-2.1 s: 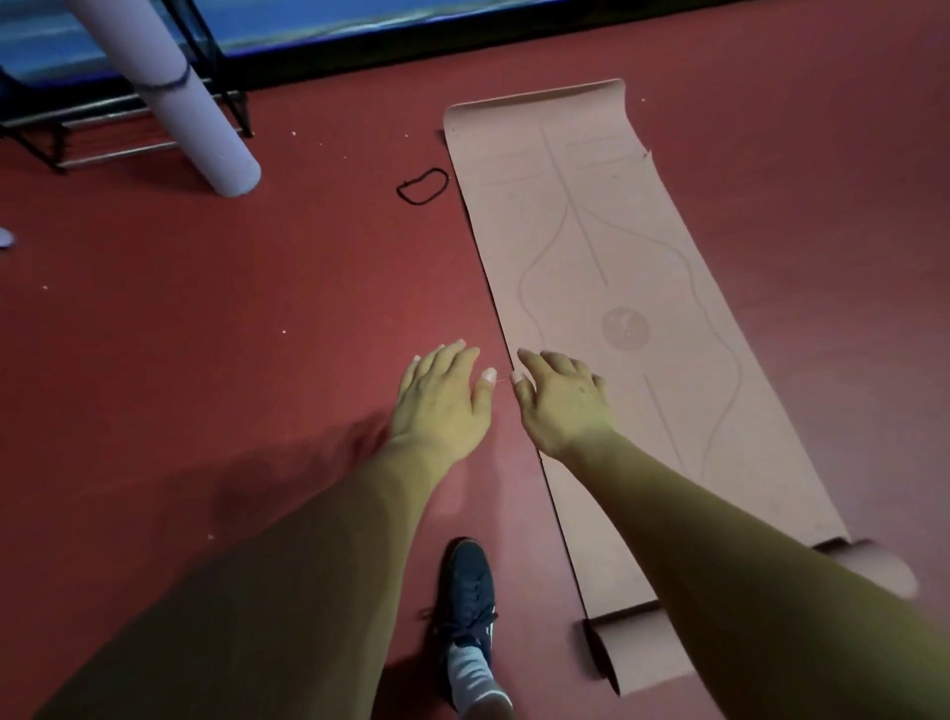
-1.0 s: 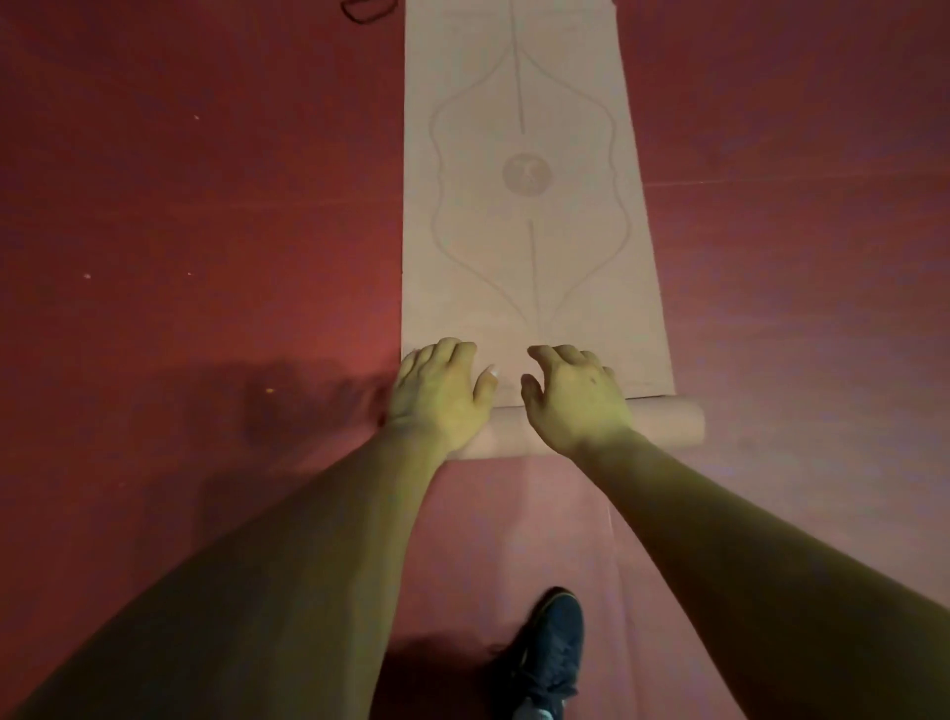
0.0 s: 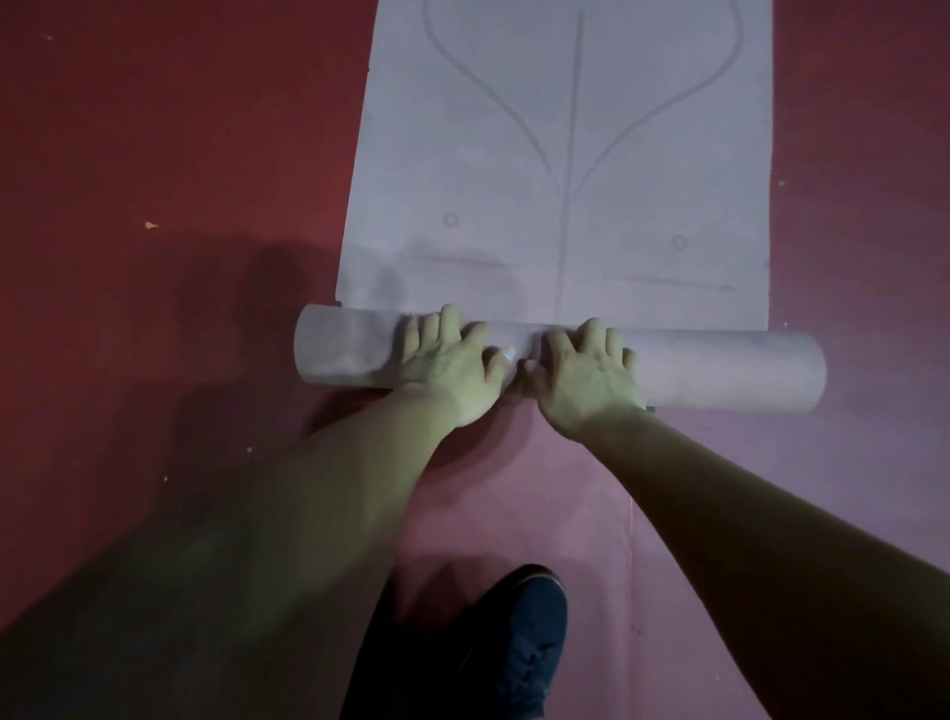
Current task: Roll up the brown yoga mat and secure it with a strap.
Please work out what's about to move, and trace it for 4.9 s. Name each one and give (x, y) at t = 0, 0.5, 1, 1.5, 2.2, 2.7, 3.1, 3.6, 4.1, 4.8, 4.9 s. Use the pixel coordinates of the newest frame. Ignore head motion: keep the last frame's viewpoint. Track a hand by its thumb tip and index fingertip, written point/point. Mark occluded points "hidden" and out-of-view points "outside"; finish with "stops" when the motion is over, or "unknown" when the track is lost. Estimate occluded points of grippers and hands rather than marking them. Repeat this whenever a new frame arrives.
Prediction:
pinkish-brown yoga mat: (561, 215) (554, 253) (544, 255) (550, 200) (550, 239) (545, 238) (545, 238) (545, 228) (544, 228) (543, 222) (544, 219)
left hand: (505, 347)/(482, 325) (518, 468)/(502, 440) (516, 540)/(506, 496) (524, 543)/(518, 498) (518, 534)/(503, 512) (525, 507)/(505, 497) (530, 520)/(524, 497) (527, 501)/(522, 487) (531, 497)/(529, 480) (532, 487)/(533, 471) (531, 483)/(534, 468)
right hand: (532, 357)/(553, 344) (542, 476)/(566, 458) (541, 529)/(553, 505) (553, 541)/(563, 513) (540, 546)/(557, 525) (545, 523)/(557, 508) (549, 518)/(554, 502) (551, 516)/(562, 500) (556, 506)/(558, 490) (558, 494)/(553, 476) (558, 490)/(556, 473)

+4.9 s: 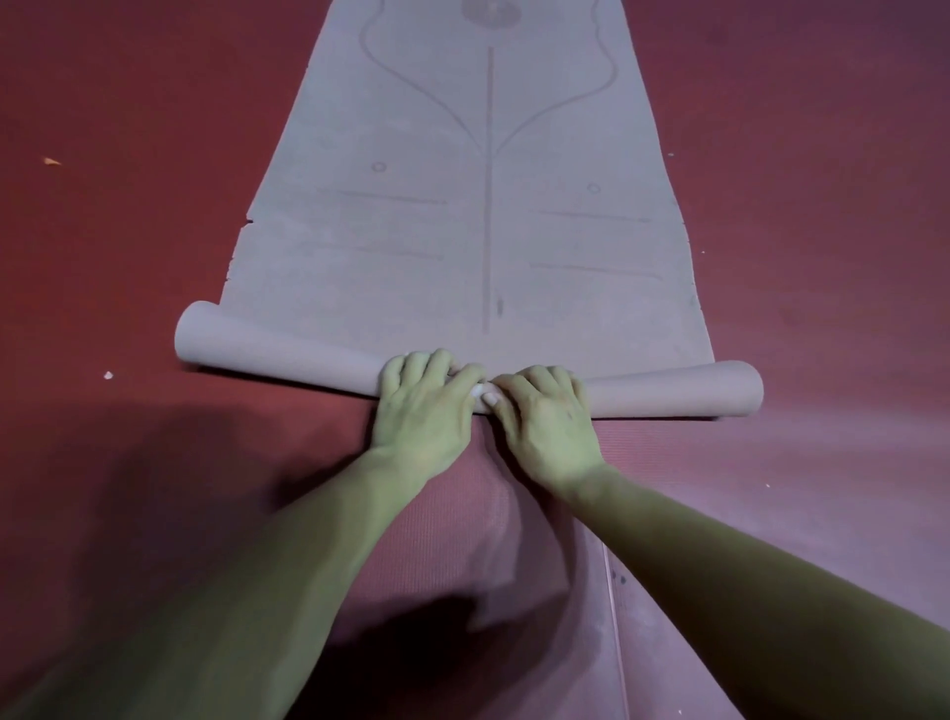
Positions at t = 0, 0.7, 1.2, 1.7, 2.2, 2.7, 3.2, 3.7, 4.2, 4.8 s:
pinkish-brown yoga mat: (478, 235) (479, 229) (475, 223) (461, 194) (453, 182) (469, 171) (482, 169) (480, 167) (480, 159) (484, 152)
left hand: (467, 388)/(471, 380) (466, 385)/(462, 376) (468, 383)/(465, 364) (473, 369)/(472, 347) (471, 349)/(473, 335) (479, 350)/(474, 333) (478, 331)/(463, 335) (477, 325)/(473, 317) (478, 320)/(472, 303) (478, 314)/(471, 297)
right hand: (499, 388)/(497, 387) (500, 387)/(504, 374) (501, 375)/(501, 366) (504, 355)/(501, 351) (503, 357)/(499, 337) (497, 344)/(497, 338) (502, 335)/(507, 330) (510, 326)/(522, 318) (510, 309)/(519, 306) (512, 294)/(516, 293)

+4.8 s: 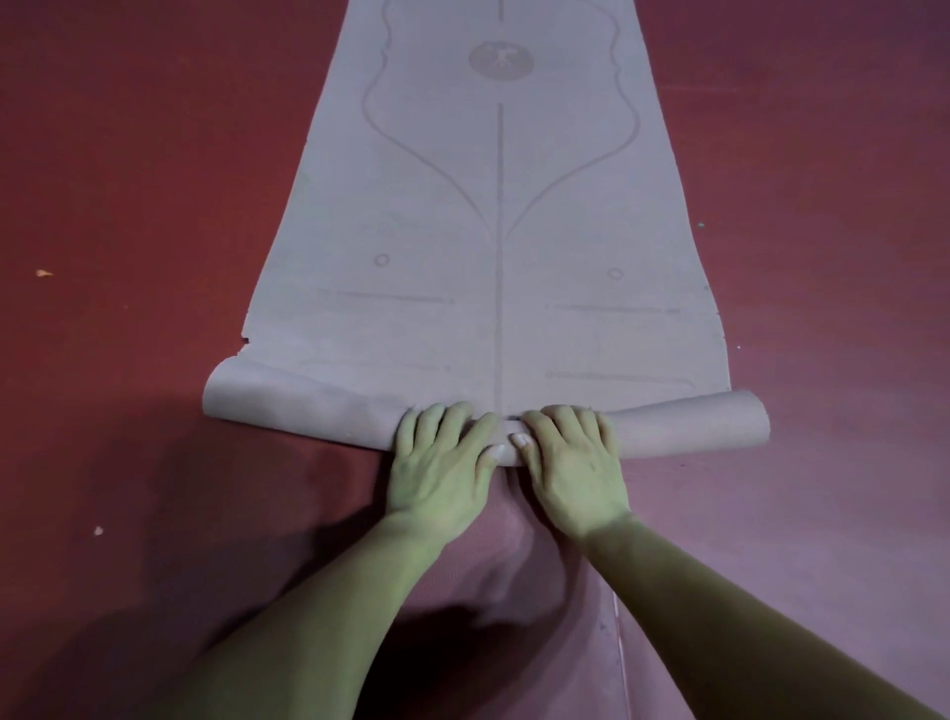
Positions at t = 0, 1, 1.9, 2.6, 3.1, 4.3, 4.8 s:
pinkish-brown yoga mat: (493, 267) (492, 256) (498, 239) (497, 227) (505, 215) (501, 187) (500, 180)
left hand: (489, 449)/(482, 422) (490, 415)/(483, 401) (485, 401)/(486, 376) (491, 375)/(486, 358) (487, 366)/(483, 344) (494, 335)/(483, 317) (493, 319)/(484, 304)
right hand: (527, 429)/(531, 417) (519, 426)/(527, 401) (524, 389)/(531, 367) (521, 372)/(528, 352) (519, 353)/(522, 337) (520, 332)/(527, 313) (524, 315)/(526, 302)

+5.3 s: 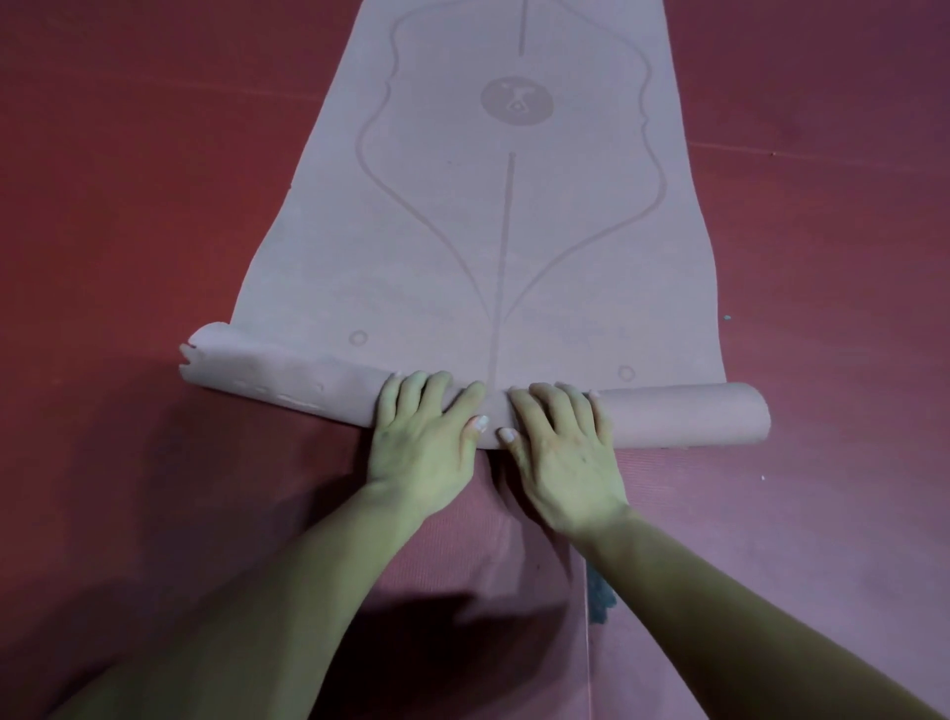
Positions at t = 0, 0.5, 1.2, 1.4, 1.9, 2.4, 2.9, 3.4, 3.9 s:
pinkish-brown yoga mat: (497, 261) (481, 252) (484, 218) (490, 219) (500, 206) (496, 202) (494, 198) (495, 189) (496, 183)
left hand: (471, 417)/(467, 392) (474, 398)/(468, 376) (480, 369)/(471, 362) (478, 381)/(467, 355) (481, 345)/(472, 343) (476, 344)/(472, 329) (475, 353)/(469, 326) (477, 333)/(471, 307) (483, 316)/(472, 293)
right hand: (514, 426)/(523, 395) (514, 396)/(522, 373) (509, 377)/(522, 357) (512, 373)/(525, 357) (502, 365)/(521, 345) (508, 359)/(526, 331) (509, 345)/(526, 323) (506, 330)/(524, 308) (516, 322)/(527, 299)

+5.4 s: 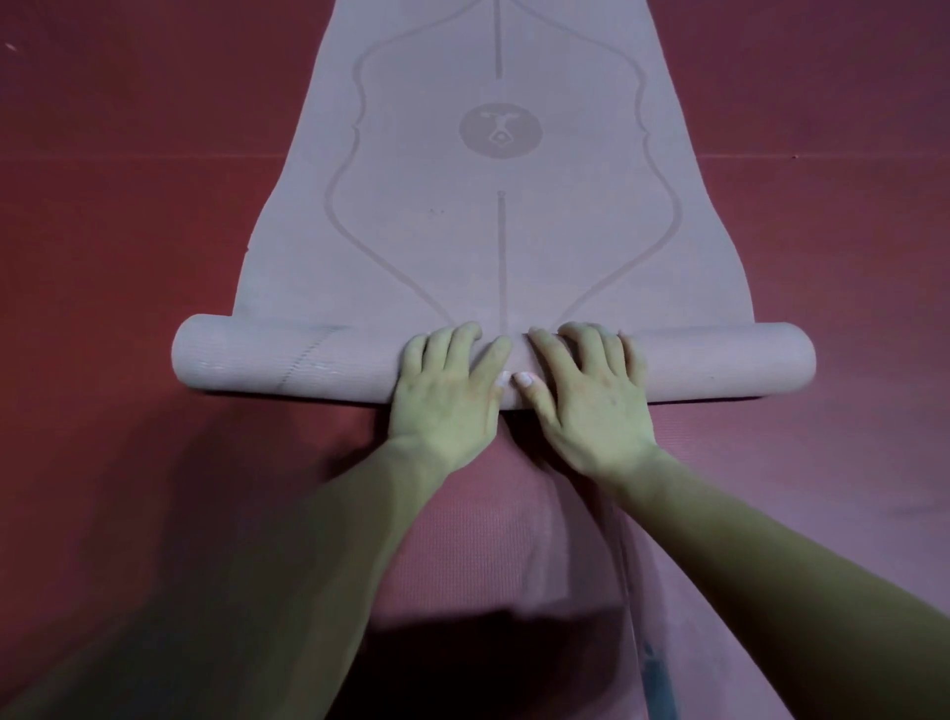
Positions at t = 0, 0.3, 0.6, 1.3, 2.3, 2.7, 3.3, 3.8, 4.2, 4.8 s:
pinkish-brown yoga mat: (496, 232) (501, 224) (500, 230) (517, 189) (512, 159) (508, 152) (498, 139) (480, 111) (485, 91) (498, 86)
left hand: (494, 373)/(493, 341) (500, 347)/(486, 319) (498, 351)/(482, 323) (490, 319)/(483, 294) (499, 278)/(486, 256) (497, 259)/(487, 244) (500, 257)/(496, 235) (506, 207)/(499, 218) (505, 187)/(492, 191) (508, 184)/(489, 181)
right hand: (528, 369)/(544, 332) (531, 350)/(549, 322) (532, 361)/(551, 321) (523, 325)/(549, 289) (530, 286)/(544, 256) (536, 272)/(551, 245) (536, 248)/(549, 227) (532, 216)/(546, 205) (537, 195)/(550, 198) (535, 188)/(549, 185)

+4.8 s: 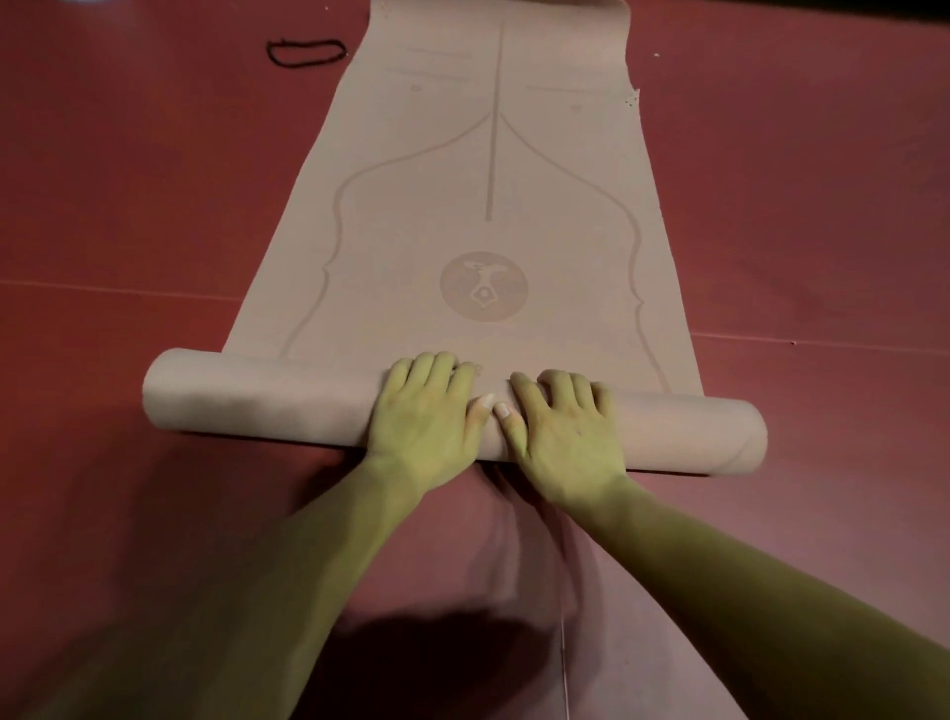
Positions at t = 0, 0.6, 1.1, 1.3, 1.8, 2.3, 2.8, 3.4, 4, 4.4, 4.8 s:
pinkish-brown yoga mat: (478, 282) (475, 285) (480, 289) (483, 287) (480, 282) (480, 272) (481, 262) (480, 254) (467, 216) (456, 187) (468, 172)
left hand: (480, 396)/(461, 377) (471, 368)/(456, 367) (473, 368)/(459, 366) (473, 370)/(459, 368) (468, 372)/(461, 350) (471, 373)/(466, 344) (477, 362)/(470, 331) (479, 345)/(471, 317) (483, 330)/(476, 301) (481, 314)/(476, 288) (485, 278)/(476, 259)
right hand: (511, 400)/(529, 382) (511, 381)/(527, 371) (506, 391)/(526, 367) (504, 393)/(524, 367) (506, 371)/(529, 353) (509, 358)/(536, 334) (514, 345)/(539, 330) (514, 337)/(537, 313) (516, 326)/(538, 299) (519, 302)/(539, 271) (519, 281)/(529, 270)

